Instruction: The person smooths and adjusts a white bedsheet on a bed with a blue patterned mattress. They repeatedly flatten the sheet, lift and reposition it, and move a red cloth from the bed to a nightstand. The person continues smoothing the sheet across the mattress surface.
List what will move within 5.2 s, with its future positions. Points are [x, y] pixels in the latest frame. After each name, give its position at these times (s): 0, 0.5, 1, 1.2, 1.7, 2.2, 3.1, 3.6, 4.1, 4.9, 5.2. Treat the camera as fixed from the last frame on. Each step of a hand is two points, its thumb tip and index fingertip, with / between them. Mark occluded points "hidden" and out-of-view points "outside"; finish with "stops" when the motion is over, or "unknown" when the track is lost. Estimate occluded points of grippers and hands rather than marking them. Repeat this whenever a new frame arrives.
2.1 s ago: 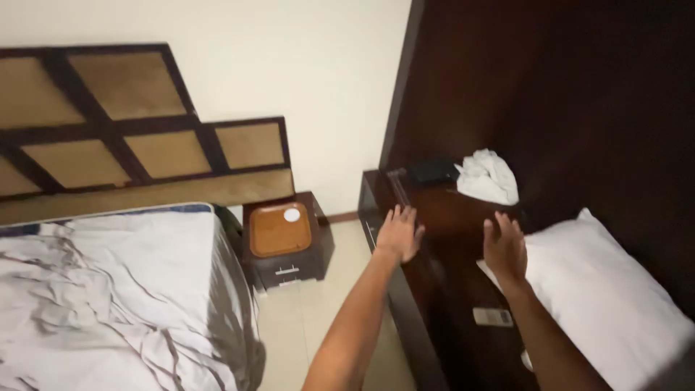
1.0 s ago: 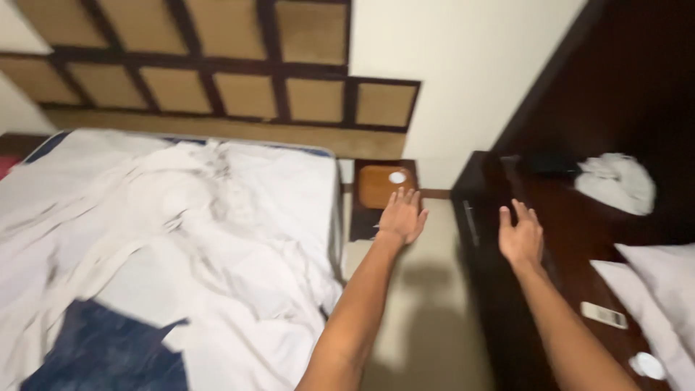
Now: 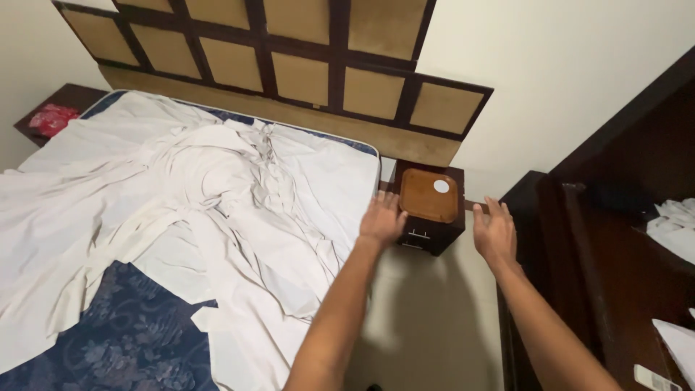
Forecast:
white bedsheet: [248, 212] [248, 212] [248, 212] [248, 212] [264, 215] [249, 208] [247, 215] [244, 209] [229, 195] [230, 198] [241, 206]
left hand: [405, 213]/[395, 194] [319, 169]/[304, 156] [267, 188]/[252, 173] [266, 199]/[249, 184] [271, 217]/[267, 206] [267, 209]/[262, 198] [272, 240]/[263, 229] [237, 205]/[218, 198] [210, 166]/[183, 159] [226, 188]/[213, 181] [243, 207]/[229, 198]
right hand: [476, 206]/[487, 197] [393, 152]/[400, 140] [310, 166]/[317, 149] [281, 192]/[289, 174] [285, 221]/[284, 212] [286, 211]/[281, 198] [290, 230]/[288, 221] [257, 202]/[266, 183] [213, 171]/[227, 145] [231, 180]/[231, 165] [252, 199]/[249, 184]

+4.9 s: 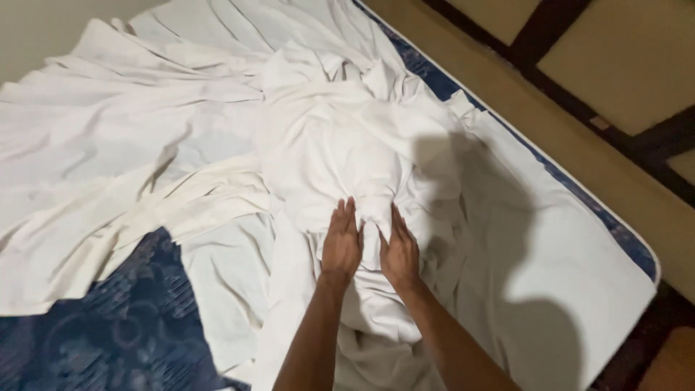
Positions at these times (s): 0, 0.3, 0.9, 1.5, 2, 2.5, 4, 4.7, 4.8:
white bedsheet: [358, 201] [368, 244] [369, 320] [370, 290] [369, 276] [365, 337] [377, 324] [384, 387] outside
left hand: [362, 225]/[350, 203] [373, 296]/[359, 269] outside/[370, 386] [385, 292]/[374, 251] [367, 298]/[371, 274] outside/[353, 378] outside/[386, 350] outside outside
right hand: [378, 227]/[391, 204] [394, 302]/[404, 272] outside [394, 298]/[424, 261] [393, 290]/[398, 269] outside/[387, 386] [404, 388]/[427, 365] outside outside

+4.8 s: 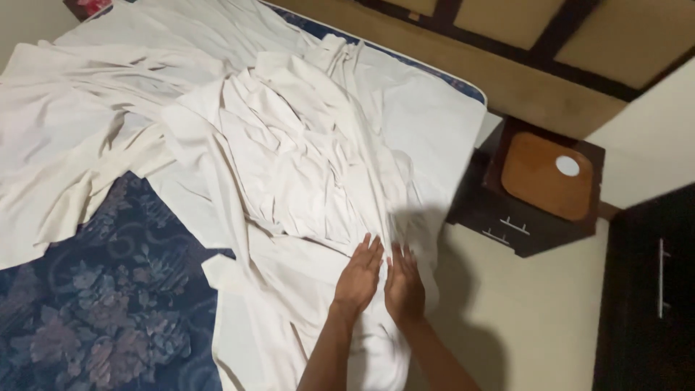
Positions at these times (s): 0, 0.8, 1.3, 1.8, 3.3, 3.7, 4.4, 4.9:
white bedsheet: [326, 206] [319, 197] [288, 161] [317, 154] [317, 151] [305, 137] [340, 122] [405, 124]
left hand: [374, 269]/[380, 245] [327, 239]/[315, 211] [279, 176]/[253, 156] [314, 159]/[295, 140] [345, 135]/[340, 113] [254, 141]/[222, 134] [361, 128]/[353, 109] [462, 146]/[466, 125]
right hand: [387, 261]/[394, 245] [339, 233]/[357, 198] [290, 185]/[304, 156] [349, 157]/[343, 139] [360, 127]/[368, 108] [258, 142]/[271, 109] [382, 101]/[381, 90] [461, 140]/[463, 127]

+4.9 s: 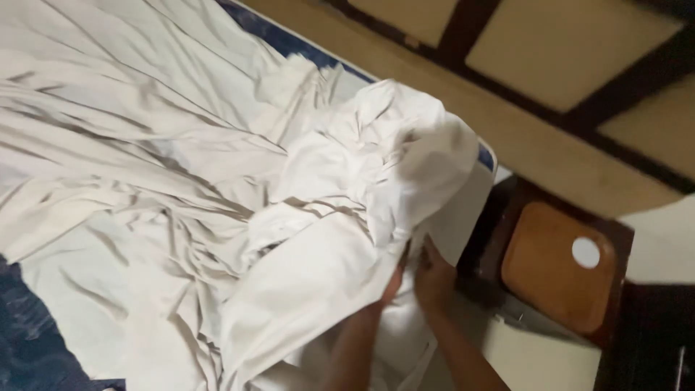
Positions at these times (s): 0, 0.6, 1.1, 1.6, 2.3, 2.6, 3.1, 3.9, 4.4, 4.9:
white bedsheet: [358, 217] [337, 218] [339, 205] [327, 241] [310, 287] [310, 277] [317, 274] [359, 240] hidden hidden
left hand: [424, 261]/[431, 234] [408, 230]/[416, 198] [346, 191]/[343, 174] [334, 244]/[333, 229] [294, 315]/[282, 282] [289, 299]/[247, 266] [298, 309]/[287, 297] [263, 260]/[252, 211] unknown
right hand: [424, 249]/[428, 231] [457, 159]/[478, 140] [361, 183]/[364, 169] [364, 246]/[368, 220] [340, 309]/[350, 281] [318, 286]/[348, 240] [345, 296]/[352, 268] [426, 250]/[450, 197] unknown

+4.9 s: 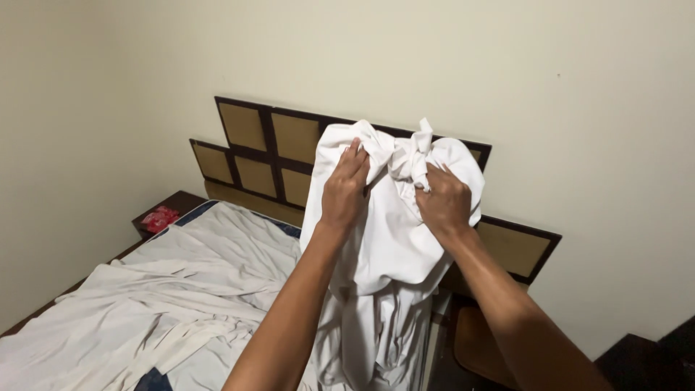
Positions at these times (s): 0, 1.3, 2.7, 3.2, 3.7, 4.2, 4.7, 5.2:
white bedsheet: [386, 234] outside hidden outside outside outside outside outside
left hand: [360, 174]/[369, 159] outside unknown
right hand: [422, 184]/[421, 173] outside unknown

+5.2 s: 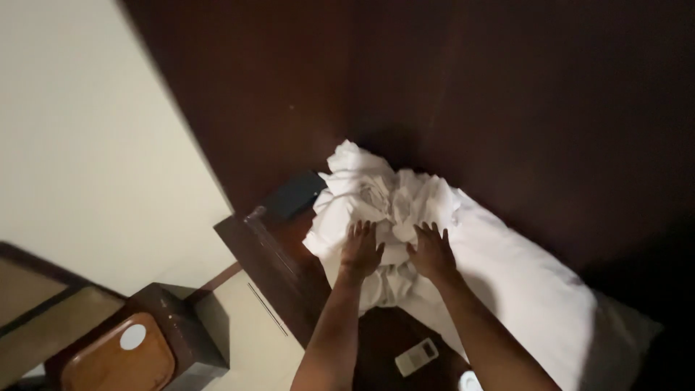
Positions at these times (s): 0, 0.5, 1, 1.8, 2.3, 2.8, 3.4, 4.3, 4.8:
left hand: [385, 244]/[374, 222] [292, 295]/[276, 274] outside outside outside outside outside unknown
right hand: [409, 246]/[418, 226] [339, 277]/[345, 251] outside/[235, 389] outside outside outside outside outside outside

